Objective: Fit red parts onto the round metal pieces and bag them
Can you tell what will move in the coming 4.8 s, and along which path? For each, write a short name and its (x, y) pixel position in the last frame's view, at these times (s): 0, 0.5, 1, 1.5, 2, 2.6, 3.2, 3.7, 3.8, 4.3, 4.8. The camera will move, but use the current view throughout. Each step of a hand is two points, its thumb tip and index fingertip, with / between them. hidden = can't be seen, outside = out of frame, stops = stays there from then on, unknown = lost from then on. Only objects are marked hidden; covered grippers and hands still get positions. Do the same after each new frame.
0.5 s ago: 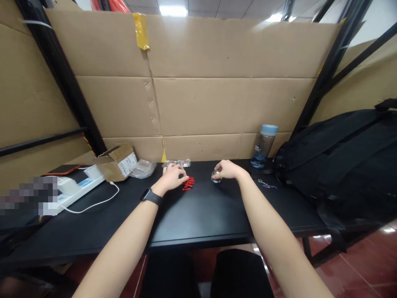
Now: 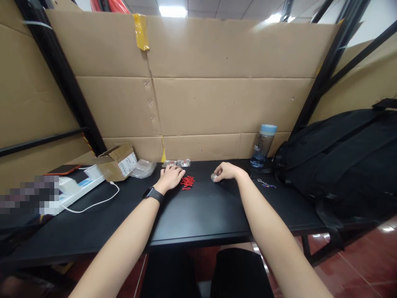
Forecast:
round metal piece: (186, 163) (186, 163) (187, 167) (184, 167) (189, 164) (196, 166) (192, 170) (194, 168) (194, 169) (202, 164) (201, 164)
small clear plastic bag: (182, 163) (182, 163) (185, 167) (182, 167) (187, 165) (196, 168) (192, 163) (186, 157) (183, 155) (180, 158) (145, 163)
left hand: (185, 171)/(184, 173) (188, 170)/(187, 168) (183, 173)/(186, 166) (180, 167)/(181, 168) (184, 163)/(186, 163) (189, 166)/(193, 164) (185, 159)/(189, 156) (174, 153)/(175, 150) (170, 153)/(170, 150) (175, 161)/(175, 159) (143, 166)/(143, 162)
right hand: (216, 182)/(214, 175) (211, 179)/(212, 171) (211, 178)/(211, 170) (205, 171)/(202, 168) (193, 169)/(189, 161) (199, 172)/(202, 162) (192, 177)/(194, 171) (193, 173)/(194, 169) (193, 172)/(195, 169) (200, 165)/(201, 164) (200, 165)/(201, 164)

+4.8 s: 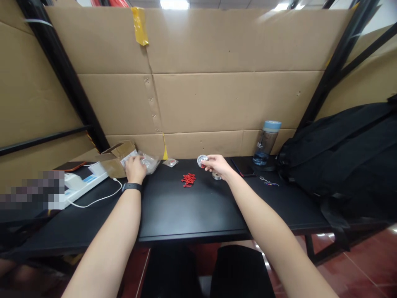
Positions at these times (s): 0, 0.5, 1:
left hand: (145, 163)/(145, 159) (185, 164)/(186, 163) (197, 168)/(197, 164)

